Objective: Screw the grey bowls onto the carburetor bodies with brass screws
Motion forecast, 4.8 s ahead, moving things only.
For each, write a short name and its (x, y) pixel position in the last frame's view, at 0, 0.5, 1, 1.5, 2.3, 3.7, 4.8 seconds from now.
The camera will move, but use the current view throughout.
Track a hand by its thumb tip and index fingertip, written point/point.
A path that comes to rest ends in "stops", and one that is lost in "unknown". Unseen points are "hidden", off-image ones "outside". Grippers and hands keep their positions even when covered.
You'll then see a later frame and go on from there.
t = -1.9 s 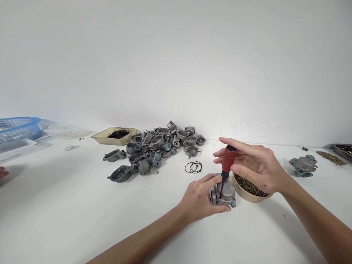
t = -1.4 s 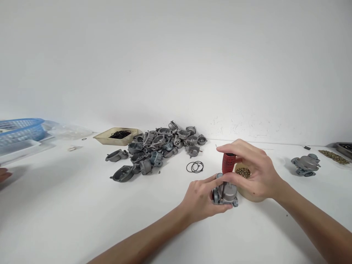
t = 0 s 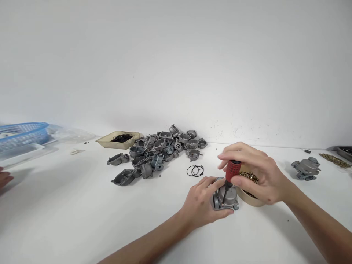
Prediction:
right hand: (230, 179)/(219, 160) (230, 177)/(220, 157) (227, 179)/(222, 160) (225, 176)/(221, 153) (225, 181)/(219, 161) (226, 181)/(219, 161) (226, 182)/(219, 168)

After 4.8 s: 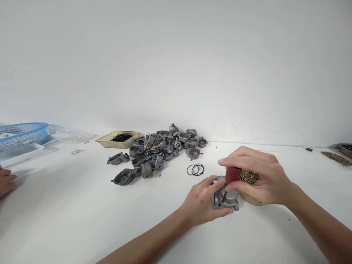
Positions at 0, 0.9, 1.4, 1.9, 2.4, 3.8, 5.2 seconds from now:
red-handled screwdriver: (231, 180) (231, 183) (232, 182) (235, 181) (232, 181) (263, 177) (267, 183)
carburetor with grey bowl fitted: (226, 196) (226, 196) (226, 196) (225, 196) (225, 196) (226, 194) (321, 158)
left hand: (232, 209)/(228, 182) (231, 210)/(229, 181) (232, 211)/(229, 181) (232, 214)/(229, 183) (231, 213)/(229, 183) (227, 213)/(225, 174) (218, 190)/(203, 194)
right hand: (226, 182)/(218, 168) (237, 178)/(219, 172) (236, 180)/(220, 170) (232, 180)/(226, 177) (237, 177)/(224, 175) (269, 184)/(259, 179) (312, 156)/(325, 147)

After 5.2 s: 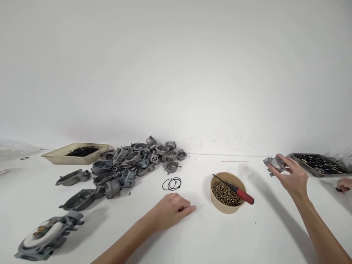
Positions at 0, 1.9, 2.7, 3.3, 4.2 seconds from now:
carburetor with grey bowl fitted: (276, 165) (270, 172) stops
carburetor body with white float: (48, 235) (47, 238) (196, 200) (201, 214) (197, 221)
left hand: (193, 203)/(176, 210) (70, 227)/(58, 219) (203, 204)/(202, 190) (212, 234)/(210, 207) (207, 223)/(196, 210)
right hand: (270, 163)/(278, 155) (240, 190)/(236, 188) (242, 191)/(238, 183) (216, 223)/(210, 217) (215, 225)/(206, 213)

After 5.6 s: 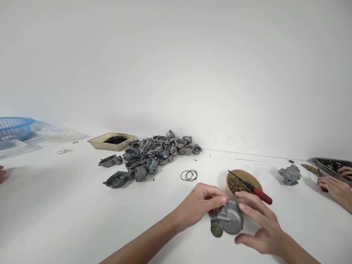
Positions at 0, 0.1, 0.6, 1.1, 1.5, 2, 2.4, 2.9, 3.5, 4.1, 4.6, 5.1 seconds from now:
red-handled screwdriver: (253, 189) (253, 189) (253, 189) (253, 189) (253, 189) (253, 189) (252, 188) (257, 179) (262, 179) (264, 178) (272, 180) (263, 186)
carburetor body with white float: (218, 213) (216, 220) (218, 215) (219, 208) (222, 207) (224, 210) (225, 210) (220, 209) (218, 210) (219, 210) (216, 204) (215, 201)
grey carburetor bowl: (228, 219) (228, 228) (227, 239) (235, 204) (232, 201) (230, 204) (230, 206) (222, 203) (221, 204) (222, 203) (218, 198) (217, 195)
left hand: (231, 199)/(227, 211) (235, 207)/(228, 221) (237, 217)/(229, 227) (222, 203)/(218, 197) (226, 223)/(223, 204) (231, 229)/(226, 199) (228, 225)/(226, 194) (219, 215)/(226, 198) (227, 226)/(226, 190) (223, 223)/(225, 184) (221, 213)/(223, 186) (217, 208)/(221, 184)
right hand: (237, 234)/(237, 206) (237, 257)/(237, 216) (235, 251)/(228, 234) (236, 215)/(239, 196) (234, 212)/(238, 194) (231, 215)/(233, 198) (257, 186)/(255, 181) (266, 183)/(263, 178) (267, 181)/(266, 178) (270, 179)/(269, 177) (281, 180)/(282, 178) (274, 185)/(273, 183)

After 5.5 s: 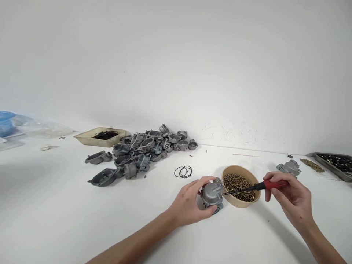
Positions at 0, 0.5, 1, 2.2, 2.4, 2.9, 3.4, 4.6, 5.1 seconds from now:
red-handled screwdriver: (261, 186) (261, 187) (259, 186) (255, 155) (248, 158) (243, 159) (241, 160) (256, 171) (231, 183)
left hand: (211, 206)/(216, 181) (210, 206)/(215, 181) (211, 206)/(216, 181) (211, 211)/(217, 184) (211, 210)/(216, 184) (211, 210)/(216, 184) (212, 210)/(216, 183) (218, 222)/(219, 191) (221, 223)/(218, 192)
right hand: (272, 185)/(271, 183) (273, 186)/(272, 184) (272, 185)/(270, 182) (255, 146)/(253, 139) (247, 151)/(247, 147) (241, 154)/(242, 151) (240, 155)/(241, 152) (261, 163)/(264, 150) (238, 179)/(236, 173)

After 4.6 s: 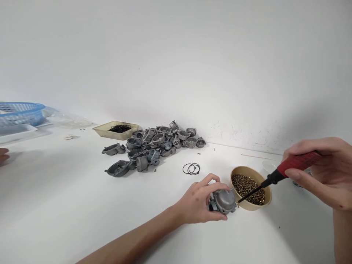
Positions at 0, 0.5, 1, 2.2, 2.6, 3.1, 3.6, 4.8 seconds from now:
red-handled screwdriver: (278, 175) (250, 186) (247, 186) (253, 188) (246, 190) (241, 189) (235, 183) (236, 185)
right hand: (282, 166)/(290, 153) (255, 181)/(256, 175) (252, 183)/(251, 177) (258, 186)/(256, 177) (251, 187)/(248, 181) (250, 187)/(237, 174) (243, 180)/(234, 152) (240, 178)/(233, 160)

